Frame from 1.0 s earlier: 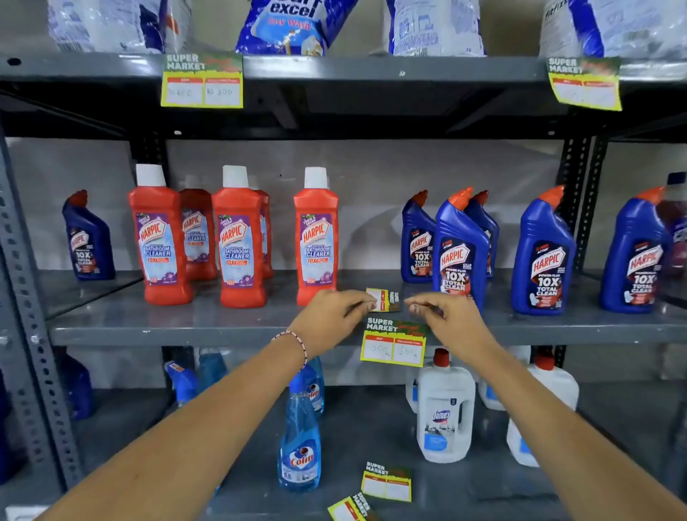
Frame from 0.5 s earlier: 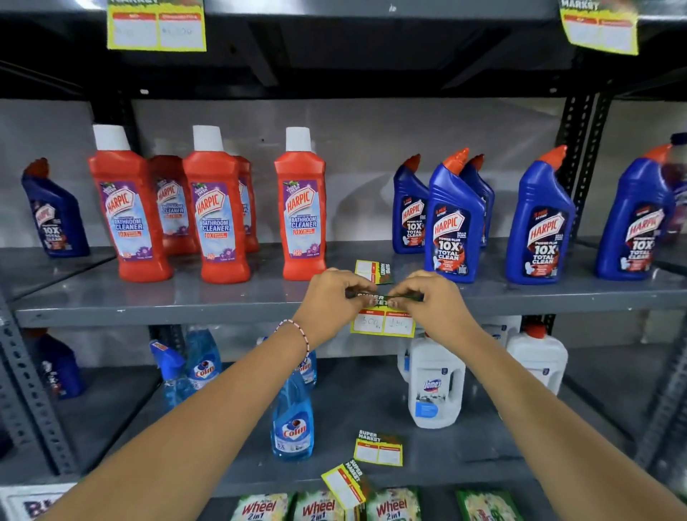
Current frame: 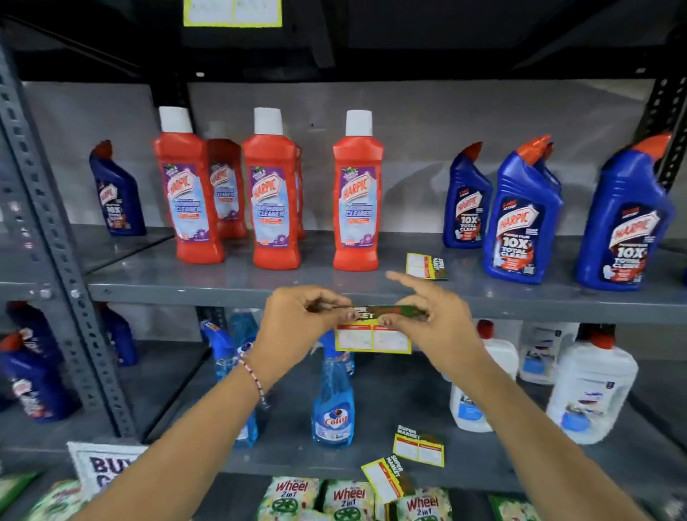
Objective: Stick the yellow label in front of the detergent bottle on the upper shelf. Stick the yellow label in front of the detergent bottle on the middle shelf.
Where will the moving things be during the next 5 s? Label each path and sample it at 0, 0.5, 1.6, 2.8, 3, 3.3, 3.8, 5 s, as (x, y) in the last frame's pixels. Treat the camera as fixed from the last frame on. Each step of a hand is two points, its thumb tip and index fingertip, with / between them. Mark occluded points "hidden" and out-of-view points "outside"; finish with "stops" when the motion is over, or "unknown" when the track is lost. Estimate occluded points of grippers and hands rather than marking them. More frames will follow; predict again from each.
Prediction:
yellow supermarket price label: (374, 330) (244, 312) stops
yellow supermarket price label: (426, 266) (426, 266) (421, 267) (423, 261) (421, 258) (450, 243) (594, 332) (598, 325)
left hand: (352, 317)/(351, 307) (226, 299)/(219, 290) (382, 263)/(387, 251) (412, 255)/(419, 252) (413, 250)/(421, 246) (437, 242)/(443, 235) (578, 312)/(577, 317) (428, 411)/(432, 410)
right hand: (382, 322)/(382, 282) (256, 300)/(255, 295) (431, 276)/(430, 270) (437, 266)/(444, 247) (437, 257)/(448, 240) (472, 254)/(487, 220) (630, 321)/(638, 303) (494, 428)/(491, 418)

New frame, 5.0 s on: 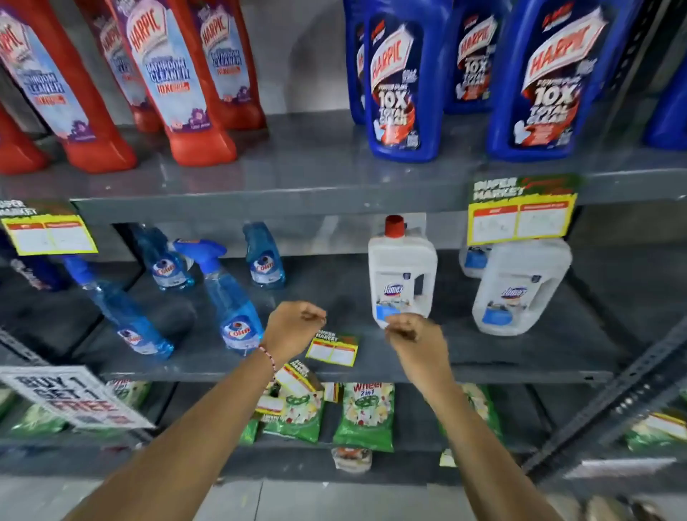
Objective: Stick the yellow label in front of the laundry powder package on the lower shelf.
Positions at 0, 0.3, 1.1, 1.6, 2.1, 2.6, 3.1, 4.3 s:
yellow supermarket price label: (333, 348) (332, 349) (337, 352) (409, 386) (452, 392) (463, 386) stops
yellow supermarket price label: (297, 378) (297, 378) (297, 378) (297, 378) (297, 378) (297, 378) (303, 377) (180, 393)
left hand: (322, 321)/(328, 319) (313, 334)/(311, 329) (324, 339)/(325, 337) (399, 369)/(393, 362) (447, 379)/(440, 382) (380, 370)/(379, 367) (291, 370)/(299, 368) (167, 384)/(165, 381)
right hand: (387, 334)/(385, 324) (344, 346)/(351, 342) (339, 340)/(346, 335) (412, 380)/(419, 365) (464, 379)/(472, 375) (420, 390)/(424, 387) (311, 385)/(310, 375) (184, 382)/(189, 377)

